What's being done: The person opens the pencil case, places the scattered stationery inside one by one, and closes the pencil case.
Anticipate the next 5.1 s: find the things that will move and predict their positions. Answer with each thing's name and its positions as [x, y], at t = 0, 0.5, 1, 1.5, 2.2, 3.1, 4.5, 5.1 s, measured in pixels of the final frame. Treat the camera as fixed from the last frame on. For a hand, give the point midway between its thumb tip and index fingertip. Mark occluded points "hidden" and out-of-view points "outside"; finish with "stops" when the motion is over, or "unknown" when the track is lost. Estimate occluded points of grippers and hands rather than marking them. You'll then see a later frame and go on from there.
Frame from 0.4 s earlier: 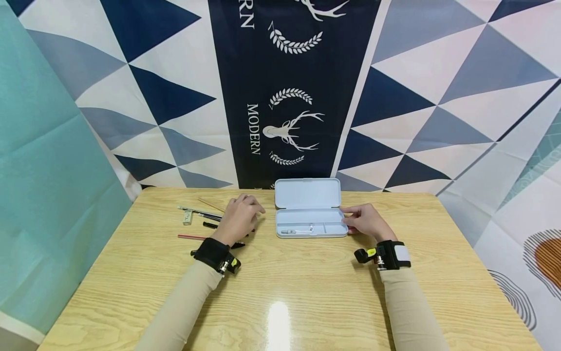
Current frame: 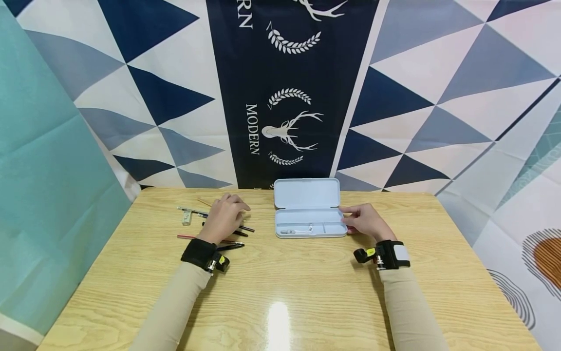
yellow pencil: [209, 205] [209, 205] [209, 205] [209, 205] [209, 205] [221, 211] stops
left hand: [254, 211] [235, 210] [224, 212] [223, 207] [223, 203] [229, 210] stops

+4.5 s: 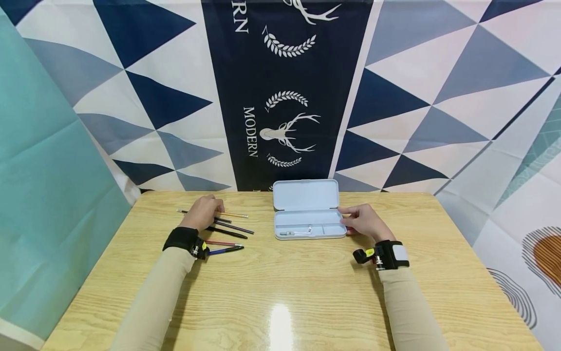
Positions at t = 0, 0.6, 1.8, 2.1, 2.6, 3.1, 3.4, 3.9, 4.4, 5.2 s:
yellow pencil: [222, 214] [223, 213] [219, 200] [218, 196] [224, 196] [232, 197] [237, 198] [246, 201] [257, 206] [268, 212]
left hand: [228, 211] [228, 213] [224, 199] [222, 196] [229, 198] [236, 197] [242, 199] [254, 201] [264, 205] [276, 212]

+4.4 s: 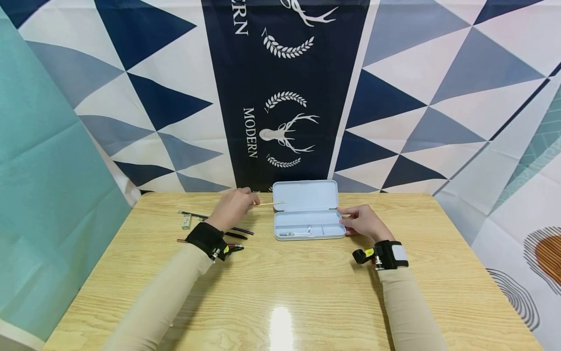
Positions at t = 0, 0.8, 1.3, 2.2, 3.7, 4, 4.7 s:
yellow pencil: [257, 206] [268, 212] [275, 216] [284, 215] [302, 205] [306, 210] [308, 217]
left hand: [264, 205] [275, 212] [279, 215] [289, 214] [308, 204] [312, 207] [314, 215]

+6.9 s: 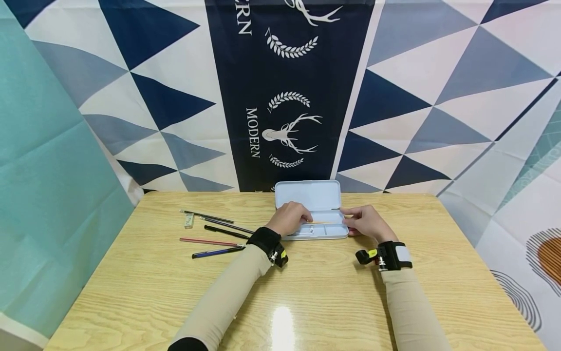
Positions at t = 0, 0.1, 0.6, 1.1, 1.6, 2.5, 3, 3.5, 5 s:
left hand: [319, 221] [319, 221] [319, 218] [323, 215] [322, 217] [325, 222] [320, 221] [312, 222] [265, 218]

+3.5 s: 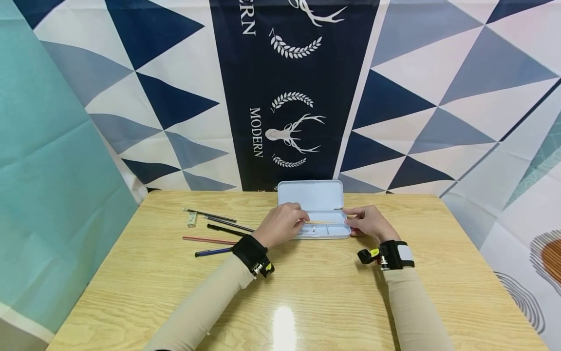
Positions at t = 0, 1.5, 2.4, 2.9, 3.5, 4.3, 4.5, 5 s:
left hand: [314, 221] [267, 217] [251, 218] [234, 217] [230, 220] stops

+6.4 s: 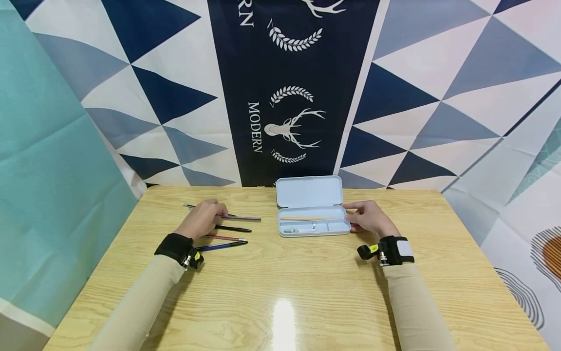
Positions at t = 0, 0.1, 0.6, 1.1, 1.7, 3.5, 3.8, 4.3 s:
gray-purple pencil: [232, 218] [233, 217] [235, 214] [236, 208] [235, 203] [252, 207] [255, 207] [266, 206]
left hand: [232, 217] [233, 216] [233, 213] [233, 208] [233, 204] [251, 208] [254, 206] [264, 205]

